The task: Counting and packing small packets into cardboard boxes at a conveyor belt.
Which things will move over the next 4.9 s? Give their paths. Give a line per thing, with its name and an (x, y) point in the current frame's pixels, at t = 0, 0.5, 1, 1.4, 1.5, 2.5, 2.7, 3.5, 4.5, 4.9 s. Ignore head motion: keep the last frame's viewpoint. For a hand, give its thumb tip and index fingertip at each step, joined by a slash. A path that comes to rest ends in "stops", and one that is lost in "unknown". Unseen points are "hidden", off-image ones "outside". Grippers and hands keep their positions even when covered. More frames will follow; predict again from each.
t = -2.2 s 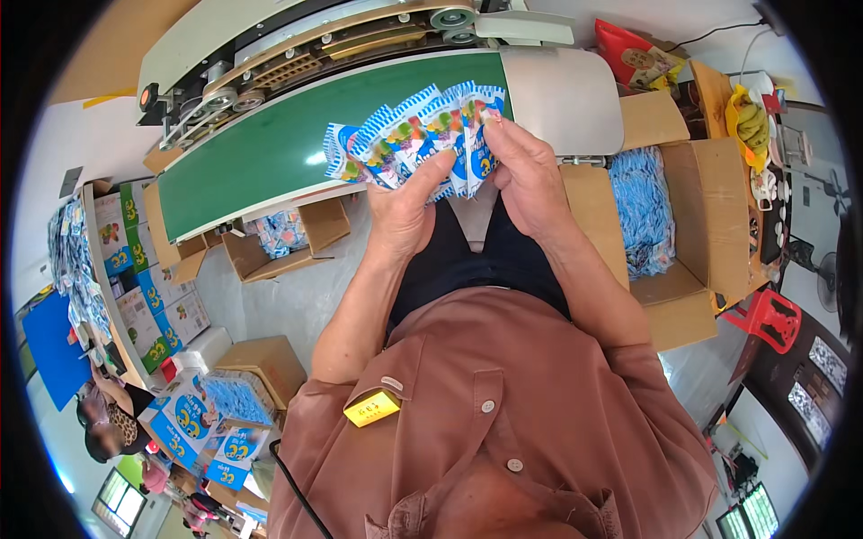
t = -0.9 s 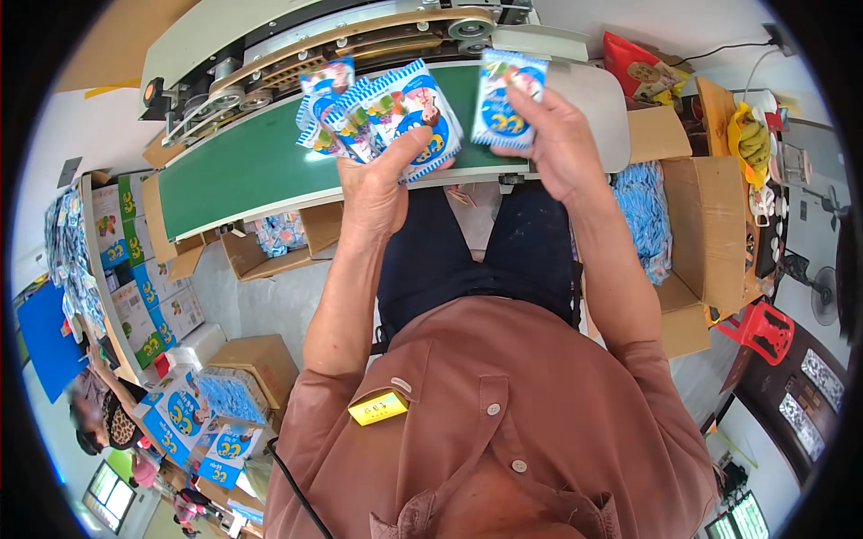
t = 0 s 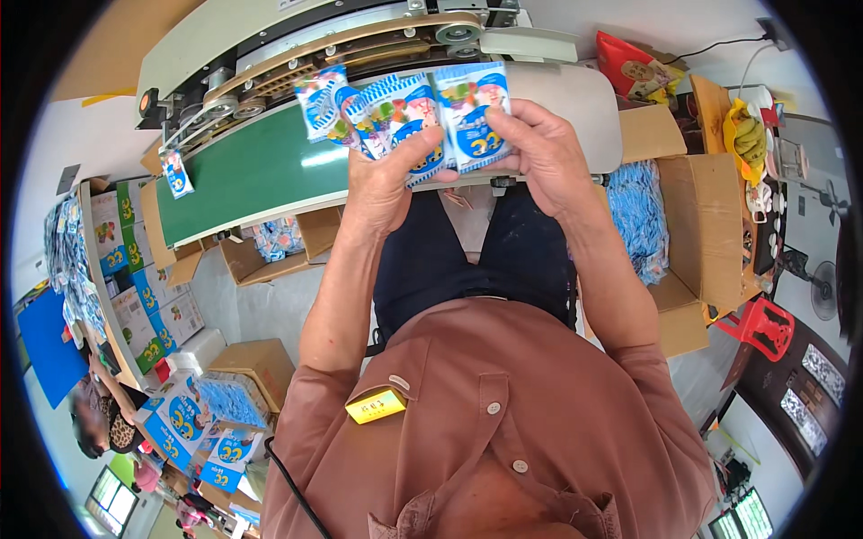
bunch of blue snack packets: (391, 124) (369, 132) (370, 125) (382, 114) (387, 114) (405, 113) (385, 117) (374, 134) (373, 120) (383, 121)
blue snack packet: (475, 115) (462, 121) (510, 76) (429, 59) (429, 59) (429, 59) (429, 59) hidden hidden hidden
blue snack packet: hidden hidden (427, 109) (447, 106) (465, 109) (326, 101) (326, 101) (326, 101) hidden hidden
blue snack packet: hidden hidden hidden hidden hidden (467, 107) (513, 89) (350, 93) stops
blue snack packet: hidden hidden hidden hidden hidden hidden hidden (467, 111) (437, 80) (437, 80)
left hand: (440, 133)/(425, 104) (435, 144)/(415, 114) (409, 133)/(391, 105) (427, 124)/(409, 96) (440, 120)/(422, 88) (446, 121)/(432, 95) (430, 122)/(419, 99) (455, 137)/(438, 105) (422, 133)/(404, 109) (437, 131)/(437, 119)
right hand: (493, 113)/(475, 111) (485, 119)/(468, 115) (531, 75)/(514, 74) (493, 78)/(476, 81) (487, 101)/(471, 98) (485, 109)/(469, 106) (528, 89)/(512, 92) (484, 120)/(464, 114) (480, 84)/(474, 84) (520, 100)/(503, 98)

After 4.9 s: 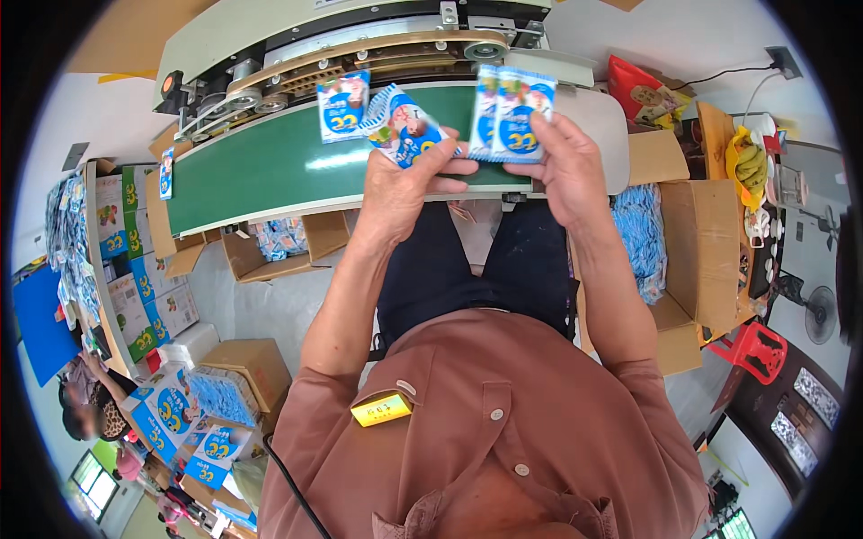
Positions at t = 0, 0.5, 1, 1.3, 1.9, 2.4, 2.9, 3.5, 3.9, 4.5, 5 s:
bunch of blue snack packets: (405, 128) (403, 122) (405, 121) (402, 122) (425, 141) (506, 139) (472, 94) (484, 135) (484, 135) hidden hidden
blue snack packet: (523, 116) (523, 120) (527, 94) (455, 78) (455, 78) (455, 78) (455, 78) hidden hidden hidden hidden
blue snack packet: (487, 113) (480, 121) (442, 117) (442, 119) (517, 91) (271, 141) (271, 141) (271, 141) hidden hidden hidden
left hand: (452, 142)/(452, 130) (456, 136)/(459, 129) (430, 134)/(427, 119) (431, 135)/(429, 121) (459, 158)/(466, 154) (516, 194)/(521, 186) (492, 204)/(501, 205) (555, 264)/(556, 260) (575, 271)/(573, 263) (571, 276)/(568, 270) (600, 290)/(603, 266)
right hand: (534, 117)/(517, 114) (536, 117)/(514, 111) (542, 91)/(529, 89) (498, 89)/(488, 86) (519, 86)/(507, 87) (523, 132)/(507, 127) (497, 88)/(484, 88) (646, 282)/(662, 278) (628, 289)/(651, 280) (630, 281)/(636, 287) (650, 298)/(650, 301)

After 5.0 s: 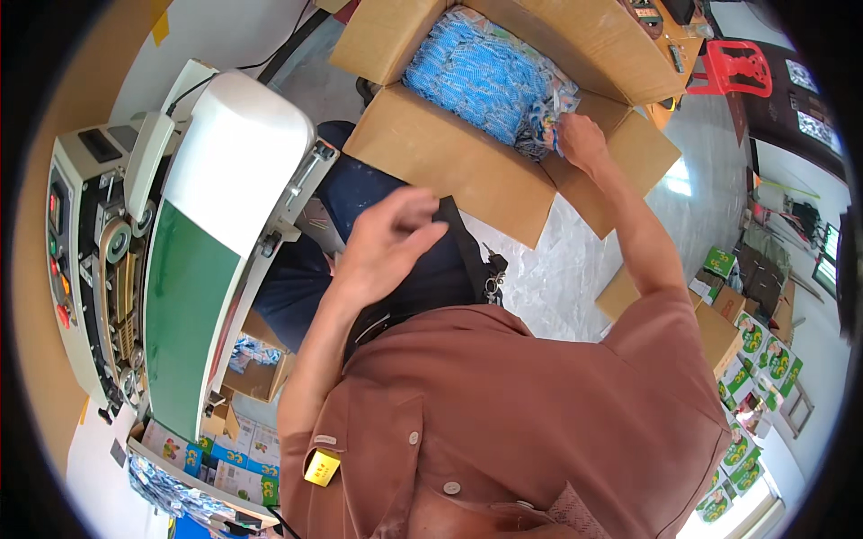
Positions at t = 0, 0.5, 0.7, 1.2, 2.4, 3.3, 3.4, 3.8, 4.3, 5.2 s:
bunch of blue snack packets: (553, 124) (436, 259) (387, 273) (308, 299) (212, 346) (205, 362) (202, 365) (191, 351) (195, 333) (177, 350)
pair of blue snack packets: hidden hidden hidden hidden (200, 294) (153, 280) (151, 296) (151, 296) (151, 296) hidden
left hand: (443, 231)/(431, 193) (439, 284)/(447, 238) (410, 291)/(400, 261) (338, 317)/(318, 295) (234, 344)/(214, 326) (220, 359)/(202, 344) (216, 359)/(199, 344) (199, 366)/(183, 336) (210, 338)/(192, 317) (189, 346)/(181, 320)
right hand: (560, 130)/(565, 132) (456, 254)/(449, 250) (420, 235)/(395, 224) (339, 261)/(326, 267) (210, 283)/(207, 268) (154, 261)/(163, 239) (163, 271)/(166, 239) (207, 342)/(194, 309) (212, 316)/(201, 298) (169, 192)/(170, 172)

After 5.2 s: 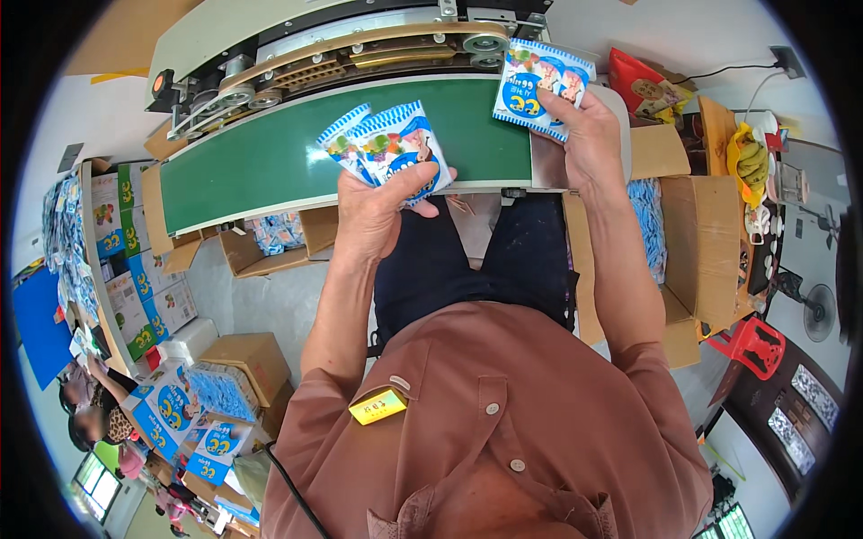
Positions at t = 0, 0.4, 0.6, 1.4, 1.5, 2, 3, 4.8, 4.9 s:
bunch of blue snack packets: (388, 151) (370, 148) (354, 151) (426, 145) (418, 140) (399, 124) (423, 152) (520, 91) (515, 91)
pair of blue snack packets: (543, 89) (471, 83) (419, 88) (243, 136) (243, 136) (243, 136) hidden hidden hidden
blue snack packet: hidden hidden hidden (495, 147) (513, 130) (504, 82) (321, 104) hidden hidden
pair of blue snack packets: hidden hidden hidden hidden hidden hidden (455, 152) (230, 142) (230, 142)
left hand: (424, 165)/(427, 142) (397, 163)/(404, 133) (397, 165)/(391, 136) (458, 156)/(451, 132) (452, 149)/(448, 127) (427, 133)/(426, 115) (450, 162)/(449, 142) (467, 191)/(477, 181) (466, 191)/(475, 181)
right hand: (544, 92)/(542, 81) (490, 80)/(489, 73) (484, 79)/(482, 74) (500, 149)/(486, 139) (514, 135)/(502, 126) (505, 80)/(496, 82) (465, 149)/(445, 142) (529, 85)/(517, 82) (523, 84)/(512, 81)

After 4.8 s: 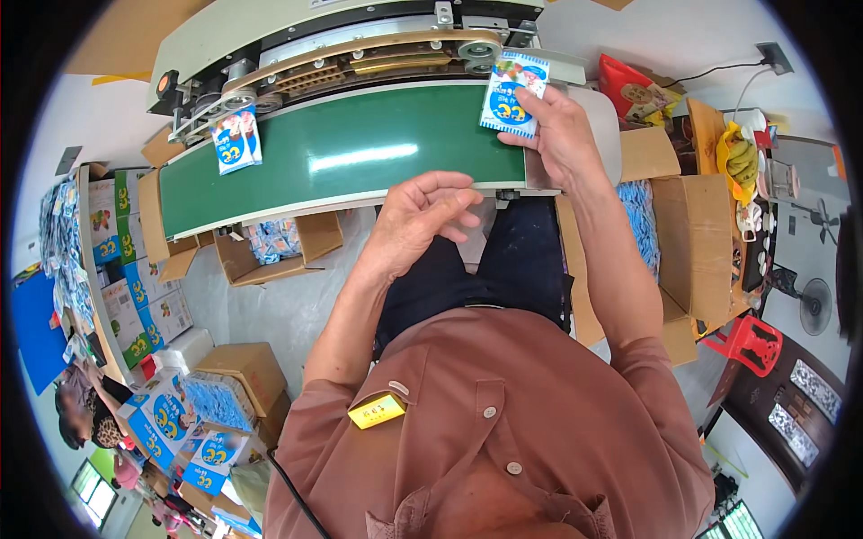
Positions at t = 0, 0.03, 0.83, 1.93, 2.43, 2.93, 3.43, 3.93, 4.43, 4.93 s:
bunch of blue snack packets: (514, 94) (509, 94) (410, 119) hidden hidden hidden hidden hidden hidden hidden
bunch of blue snack packets: hidden hidden (642, 287) (648, 289) (590, 255) (477, 202) (422, 180) (381, 169) (421, 162) (427, 161)
blue snack packet: hidden hidden hidden hidden hidden (529, 205) (523, 153) (479, 91) (353, 103) (353, 103)
blue snack packet: hidden hidden hidden hidden hidden hidden hidden hidden (453, 177) (474, 167)
left hand: (464, 192)/(473, 183) (463, 192)/(471, 184) (534, 256)/(535, 248) (569, 273)/(570, 253) (595, 283)/(600, 260) (479, 211)/(481, 194) (448, 187)/(435, 162) (401, 169)/(388, 148) (440, 170)/(433, 147) (441, 165)/(435, 145)
right hand: (523, 91)/(511, 88) (517, 89)/(506, 87) (641, 295)/(654, 286) (653, 297)/(653, 297) (619, 279)/(608, 275) (538, 204)/(515, 203) (526, 156)/(511, 146) (489, 79)/(482, 84) (455, 184)/(443, 157) (478, 168)/(466, 151)

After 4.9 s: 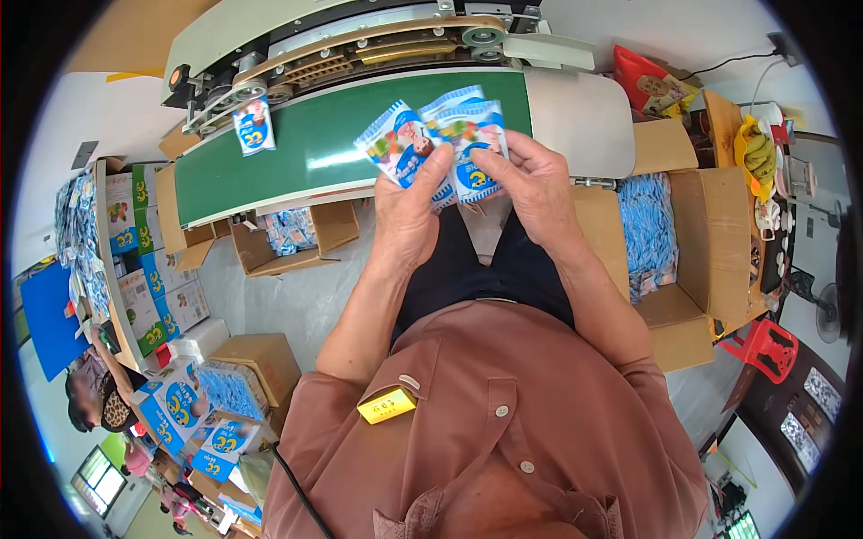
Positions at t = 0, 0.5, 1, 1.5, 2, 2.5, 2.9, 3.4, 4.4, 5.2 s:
bunch of blue snack packets: (431, 148) (410, 140) (390, 123) (416, 106) (422, 111) (394, 109) (426, 108) (414, 119) (464, 71) (432, 113)
blue snack packet: (476, 152) (460, 151) (541, 84) (422, 61) (422, 61) (422, 61) (422, 61) hidden hidden hidden
blue snack packet: hidden hidden hidden (466, 115) (529, 89) (489, 78) (375, 86) (375, 86) hidden hidden
blue snack packet: hidden hidden hidden hidden hidden hidden (486, 112) (481, 78) (265, 110) hidden
left hand: (444, 151)/(438, 132) (432, 144)/(419, 126) (408, 131)/(400, 118) (443, 121)/(437, 104) (442, 117)/(454, 105) (419, 123)/(424, 107) (467, 130)/(467, 110) (452, 146)/(462, 141) (479, 195)/(490, 188) (552, 260)/(549, 252)
right hand: (483, 154)/(472, 138) (463, 156)/(454, 142) (541, 90)/(531, 85) (495, 90)/(478, 93) (534, 95)/(528, 80) (497, 76)/(499, 66) (501, 113)/(486, 107) (486, 72)/(475, 76) (480, 84)/(468, 83) (654, 263)/(675, 267)

